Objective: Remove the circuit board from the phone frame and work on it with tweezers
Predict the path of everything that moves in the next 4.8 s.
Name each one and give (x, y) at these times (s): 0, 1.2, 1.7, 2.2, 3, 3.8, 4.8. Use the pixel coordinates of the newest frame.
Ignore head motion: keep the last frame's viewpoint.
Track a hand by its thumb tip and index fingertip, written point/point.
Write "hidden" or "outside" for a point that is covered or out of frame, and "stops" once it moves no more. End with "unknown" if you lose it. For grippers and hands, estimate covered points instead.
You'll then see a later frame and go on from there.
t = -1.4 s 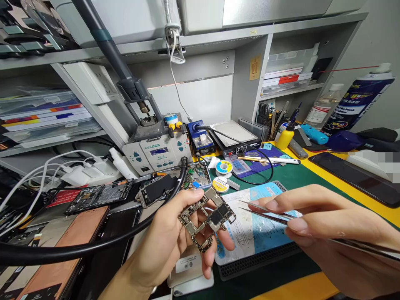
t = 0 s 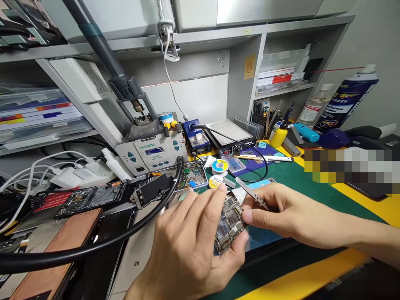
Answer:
small phone circuit board: (227, 222) (224, 194) (224, 202) (227, 205) (230, 211) (221, 208) (222, 208)
metal tweezers: hidden (263, 187) (261, 199) (265, 200) (262, 185) (264, 182) (304, 203)
left hand: (236, 227)/(225, 188) (220, 212)/(225, 202) (215, 207)/(221, 215) (218, 208)/(222, 217) (224, 221)/(225, 187) (220, 218)/(220, 184) (216, 218)/(222, 190)

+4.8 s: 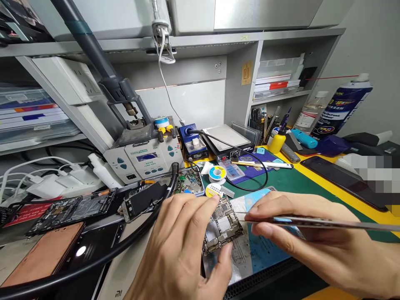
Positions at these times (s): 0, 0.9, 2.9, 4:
small phone circuit board: (221, 225) (221, 229) hidden (224, 255)
metal tweezers: (316, 223) (321, 251) (330, 227) (328, 252)
left hand: (214, 236)/(220, 203) (223, 240)/(224, 208) unknown
right hand: (261, 228)/(253, 218) (275, 253)/(270, 253) (268, 231)/(261, 220) (271, 244)/(252, 234)

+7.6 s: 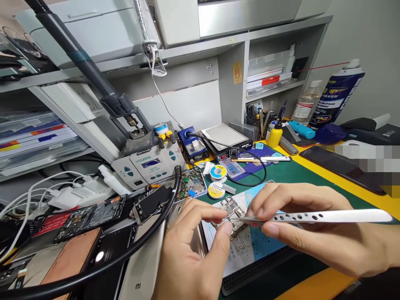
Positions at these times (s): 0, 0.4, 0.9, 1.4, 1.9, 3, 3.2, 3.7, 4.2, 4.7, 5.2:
metal tweezers: (309, 217) (307, 222) (310, 212) (299, 203) (294, 207) (293, 207) (302, 216) (299, 217) (305, 224) (281, 207) (263, 202)
left hand: (222, 222)/(227, 223) (224, 226)/(229, 232) (222, 222)/(228, 232) (223, 222)/(232, 227) (237, 237)/(245, 243) (240, 238)/(246, 232) (238, 233)/(246, 223) (239, 232)/(249, 255) (242, 236)/(251, 256) (241, 234)/(252, 245) (242, 238)/(255, 251)
right hand: (267, 231)/(263, 224) (267, 240)/(259, 232) (267, 229)/(262, 222) (264, 221)/(254, 206) (279, 228)/(267, 218) (272, 232)/(262, 220) (268, 238)/(258, 223) (266, 238)/(254, 228) (268, 243)/(254, 235) (260, 220)/(253, 223) (257, 205)/(252, 213)

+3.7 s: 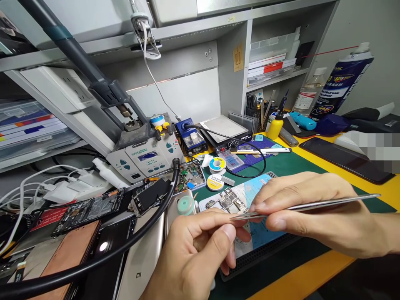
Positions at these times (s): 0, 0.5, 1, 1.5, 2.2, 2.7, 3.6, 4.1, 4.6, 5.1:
metal tweezers: (303, 207) (310, 214) (284, 197) (265, 192) (268, 197) (274, 201) (272, 197) (271, 170) (268, 160) (271, 180)
left hand: (239, 223)/(249, 245) (243, 227)/(250, 246) (241, 225)/(251, 235) (242, 229)/(255, 241) (245, 234)/(255, 254) (245, 239)/(255, 267) (244, 243)/(256, 269) (197, 193)/(196, 228) (229, 231)/(224, 202) (235, 221)/(237, 213)
right hand: (267, 229)/(256, 219) (269, 233)/(256, 226) (261, 211)/(254, 214) (259, 195)/(254, 204) (262, 212)/(255, 208) (268, 221)/(259, 214) (263, 208)/(256, 207) (255, 167)/(260, 178) (248, 157)/(249, 169) (259, 192)/(251, 195)

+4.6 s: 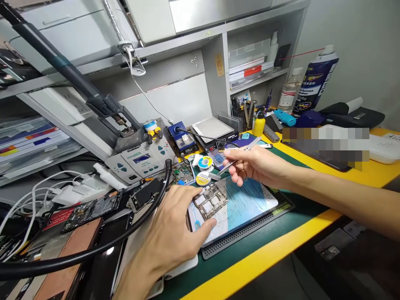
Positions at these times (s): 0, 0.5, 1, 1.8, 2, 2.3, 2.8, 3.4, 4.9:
metal tweezers: (239, 156) (234, 172) (234, 178) (235, 181) (233, 179) (232, 173) (233, 175) (236, 178) (227, 172)
left hand: (208, 218)/(205, 194) (210, 207)/(213, 201) (204, 200)/(210, 206) (214, 201)/(212, 216) (206, 198)/(206, 214) (196, 191)/(200, 213) (191, 189)/(200, 207) (202, 201)/(204, 213) (203, 205)/(206, 200)
right hand: (222, 154)/(225, 165) (223, 181)/(221, 185) (225, 190)/(220, 189) (224, 201)/(218, 194) (225, 195)/(221, 188) (226, 186)/(222, 175) (227, 189)/(221, 178) (230, 194)/(223, 183) (222, 179)/(217, 175)

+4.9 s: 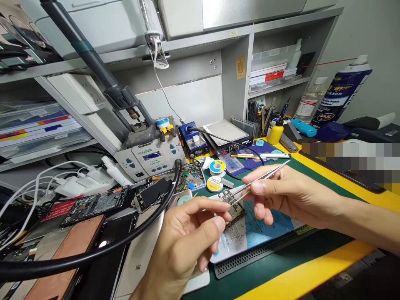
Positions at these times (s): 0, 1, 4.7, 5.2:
metal tweezers: (259, 182) (263, 180) (279, 162) (271, 166)
left hand: (228, 217)/(228, 211) (216, 207)/(219, 209) unknown
right hand: (254, 190)/(245, 183) (254, 192)/(248, 182) (257, 161)/(271, 175) (251, 165)/(266, 179)

